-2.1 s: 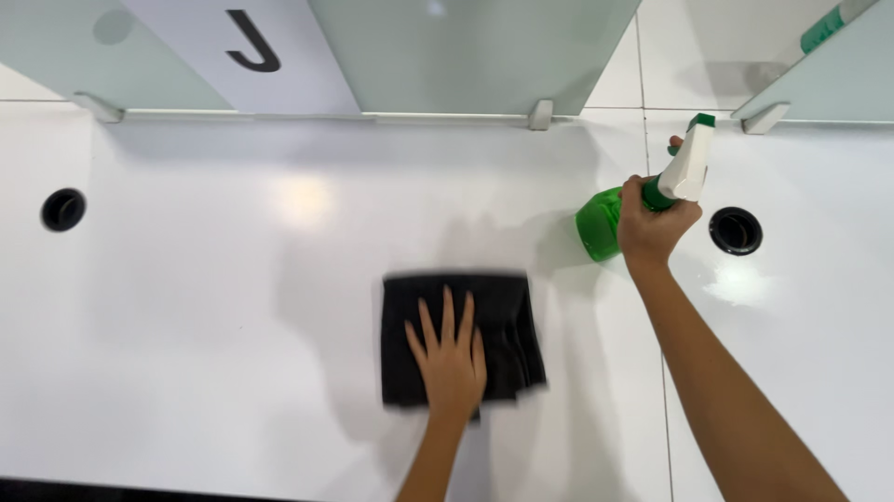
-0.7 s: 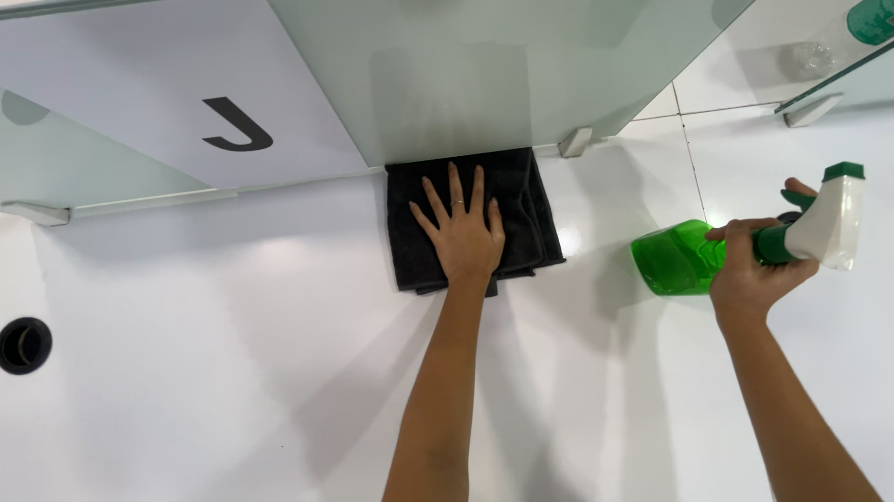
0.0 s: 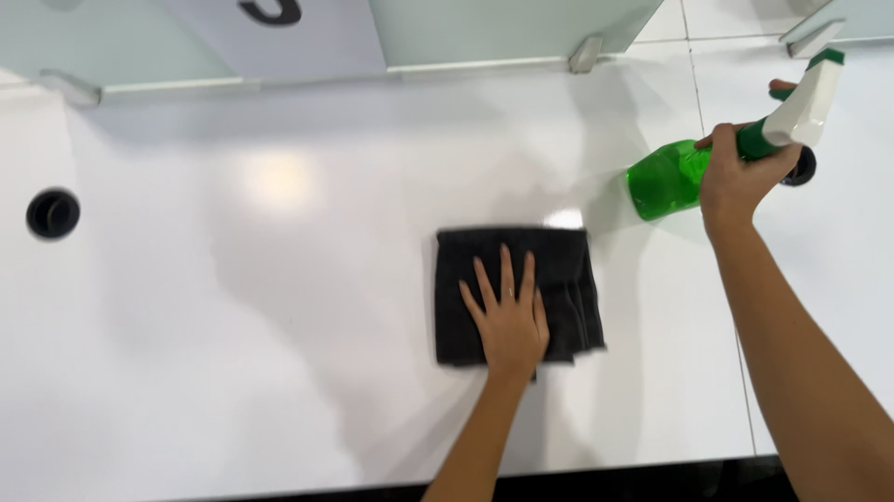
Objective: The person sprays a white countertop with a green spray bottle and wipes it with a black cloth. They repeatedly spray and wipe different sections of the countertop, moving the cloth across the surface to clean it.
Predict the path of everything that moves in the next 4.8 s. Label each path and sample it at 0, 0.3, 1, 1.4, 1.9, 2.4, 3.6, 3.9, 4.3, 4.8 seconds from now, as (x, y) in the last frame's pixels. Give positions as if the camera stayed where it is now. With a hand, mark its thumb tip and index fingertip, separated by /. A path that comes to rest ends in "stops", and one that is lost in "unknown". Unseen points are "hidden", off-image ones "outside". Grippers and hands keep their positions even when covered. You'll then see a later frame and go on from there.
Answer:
folded black cloth: (517, 296) (511, 408) (507, 398) (524, 321) (526, 351) (697, 417) stops
green spray bottle with white nozzle: (726, 153) (719, 303) (738, 449) (761, 469) (735, 500) (600, 491) outside (653, 501) (632, 423) (647, 477)
left hand: (539, 293)/(527, 254) (536, 398)/(522, 359) (529, 360)/(517, 324) (536, 280)/(519, 246) (533, 314)/(523, 280) (532, 299)/(509, 284) (388, 347)/(368, 325) (392, 348)/(375, 327) (396, 346)/(379, 325) (423, 338)/(407, 317)
right hand: (719, 143)/(768, 101) (708, 278)/(761, 249) (725, 420)/(772, 395) (746, 437)/(795, 409) (715, 468)/(750, 436) (580, 469)/(603, 432) (607, 487)/(602, 441) (614, 480)/(608, 438) (602, 398)/(602, 358) (610, 449)/(611, 407)

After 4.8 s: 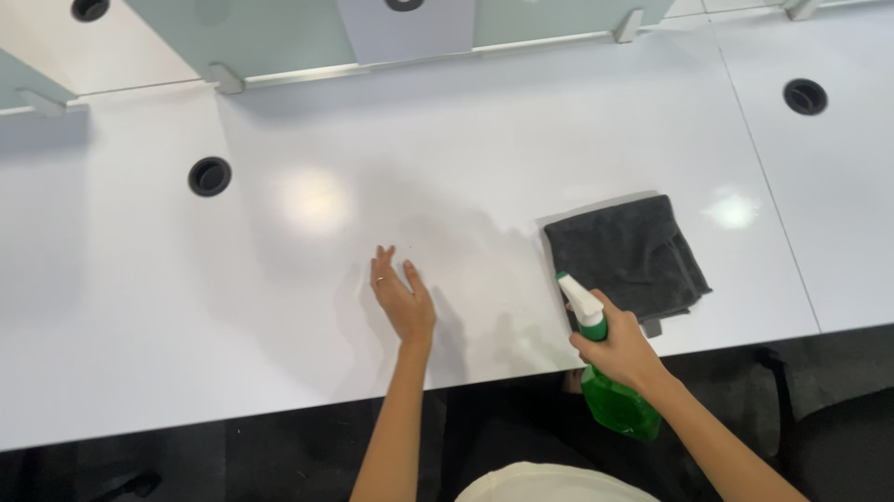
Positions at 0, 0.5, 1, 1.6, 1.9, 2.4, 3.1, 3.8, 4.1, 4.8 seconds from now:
folded black cloth: (624, 261) (565, 260) (567, 244) (477, 163) (448, 125) (412, 79) (419, 112) (418, 79) (405, 58) (384, 80)
green spray bottle with white nozzle: (605, 357) (662, 320) (710, 265) (689, 193) (678, 185) (683, 176) (655, 135) (672, 138) (674, 145) (637, 107)
left hand: (406, 262)/(392, 248) (582, 269)/(572, 239) (562, 253)/(544, 221) (471, 194)/(452, 166) (449, 165)/(431, 136) (423, 120)/(404, 90) (429, 184)/(421, 150) (436, 150)/(425, 117) (427, 115)/(414, 86) (433, 159)/(417, 121)
right hand: (572, 337)/(572, 305) (638, 307)/(641, 262) (687, 254)/(692, 210) (674, 177)/(699, 146) (662, 169)/(692, 138) (669, 156)/(707, 129) (645, 117)/(678, 88) (665, 118)/(701, 91) (671, 125)/(707, 98) (625, 91)/(653, 56)

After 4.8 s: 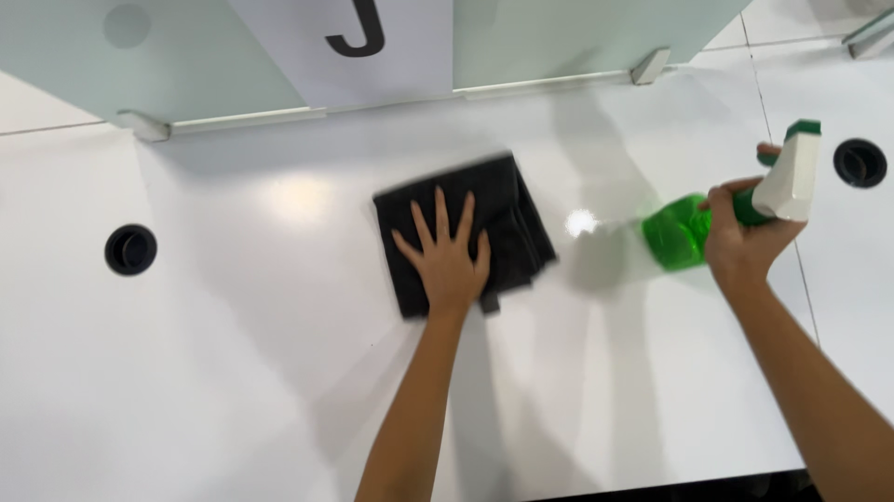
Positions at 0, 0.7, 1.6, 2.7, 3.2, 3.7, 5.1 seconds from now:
folded black cloth: (461, 236) (479, 327) (515, 375) (555, 447) (593, 482) stops
green spray bottle with white nozzle: (729, 213) (754, 385) (794, 434) (660, 497) outside (565, 483) (566, 445)
left hand: (483, 235)/(469, 196) (514, 302)/(492, 263) (509, 319)/(498, 284) (549, 367)/(532, 330) (369, 387)/(344, 358) (380, 360)/(365, 331) (338, 360)/(327, 337)
right hand: (716, 193)/(757, 161) (742, 354)/(795, 329) (781, 407)/(823, 380) (628, 474)/(629, 424) (560, 494)/(549, 445) (539, 467)/(544, 432) (535, 417)/(537, 384)

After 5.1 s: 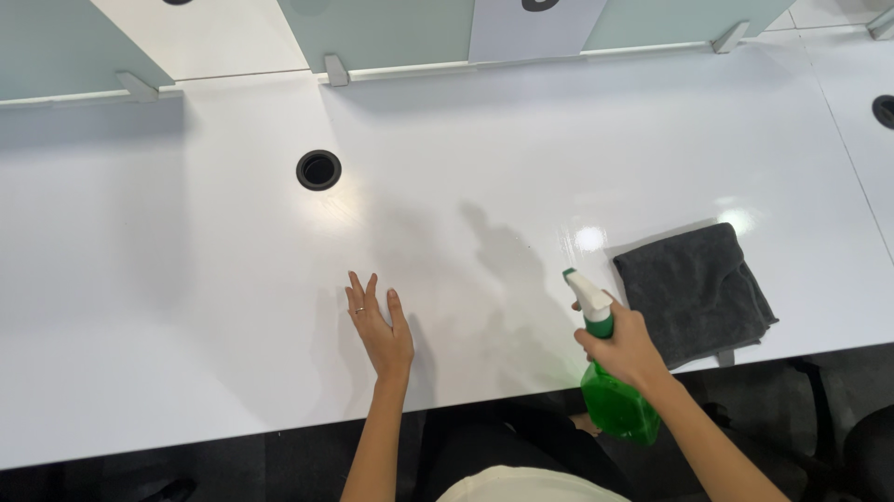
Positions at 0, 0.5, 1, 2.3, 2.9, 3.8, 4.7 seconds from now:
folded black cloth: (693, 294) (693, 294) (693, 294) (565, 293) (459, 331) (496, 176) (543, 302)
green spray bottle with white nozzle: (609, 356) (572, 282) (592, 395) (705, 389) (696, 362) (716, 341) (713, 325)
left hand: (392, 292)/(377, 275) (394, 297)/(380, 281) (392, 301)/(378, 284) (579, 288)/(582, 260) (455, 328)/(453, 298) (495, 194)/(487, 164) (534, 326)/(531, 294)
right hand: (579, 333)/(578, 307) (543, 258)/(544, 231) (555, 383)/(557, 342) (689, 367)/(702, 330) (677, 342)/(688, 302) (698, 321)/(714, 283) (696, 305)/(716, 271)

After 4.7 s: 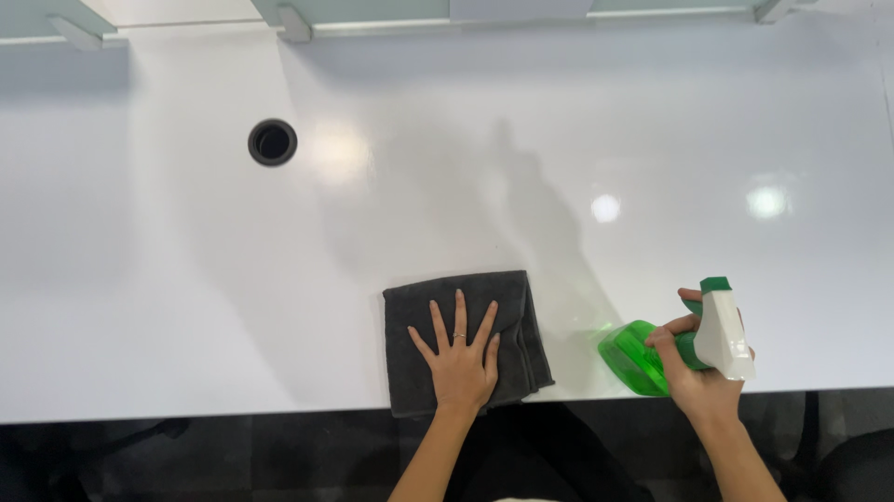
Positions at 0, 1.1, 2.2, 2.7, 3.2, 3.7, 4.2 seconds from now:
folded black cloth: (464, 343) (431, 124) (433, 214) (417, 86) (453, 161) (462, 260) (453, 271)
green spray bottle with white nozzle: (676, 353) (661, 245) (655, 181) (674, 191) (690, 182) (687, 185) (660, 278)
left hand: (497, 337)/(495, 303) (465, 114)/(460, 82) (466, 213)/(439, 177) (451, 82)/(425, 48) (476, 163)/(460, 128) (488, 261)/(476, 224) (478, 277)/(466, 239)
right hand: (659, 330)/(684, 294) (654, 226)/(695, 196) (654, 161)/(693, 130) (674, 168)/(716, 142) (684, 160)/(713, 145) (681, 159)/(712, 150) (651, 256)/(676, 226)

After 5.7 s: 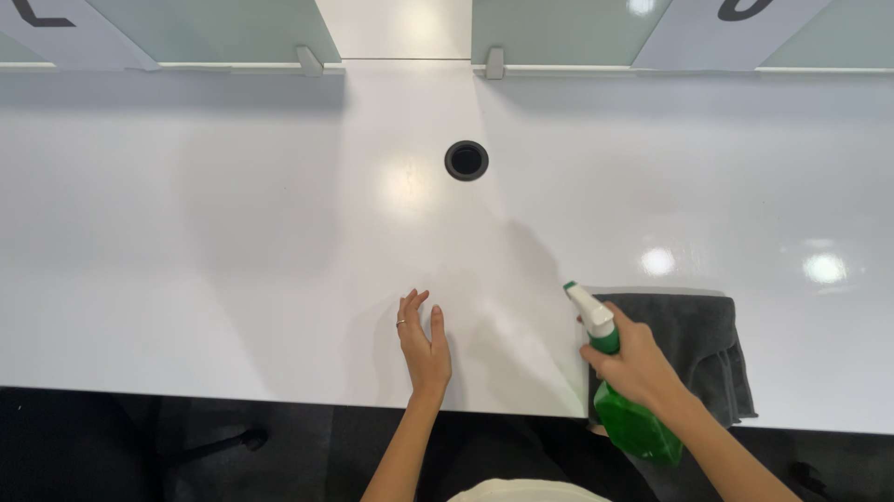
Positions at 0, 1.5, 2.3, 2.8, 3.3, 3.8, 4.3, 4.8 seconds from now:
folded black cloth: (670, 358) (586, 330) (503, 338) (507, 243) (500, 336) (486, 215) (502, 207) (543, 271)
green spray bottle with white nozzle: (622, 374) (709, 425) (649, 419) (697, 420) (707, 414) (701, 350) (701, 339) (706, 327)
left hand: (436, 309)/(427, 294) (601, 348)/(606, 309) (553, 350)/(537, 299) (529, 248)/(534, 216) (518, 335)/(524, 304) (505, 218)/(507, 189) (516, 217)/(516, 185) (561, 278)/(559, 245)
right hand: (582, 348)/(583, 320) (694, 394)/(712, 360) (636, 389)/(655, 351) (686, 390)/(707, 354) (692, 387)/(713, 349) (684, 325)/(708, 288) (688, 314)/(709, 277) (689, 305)/(711, 267)

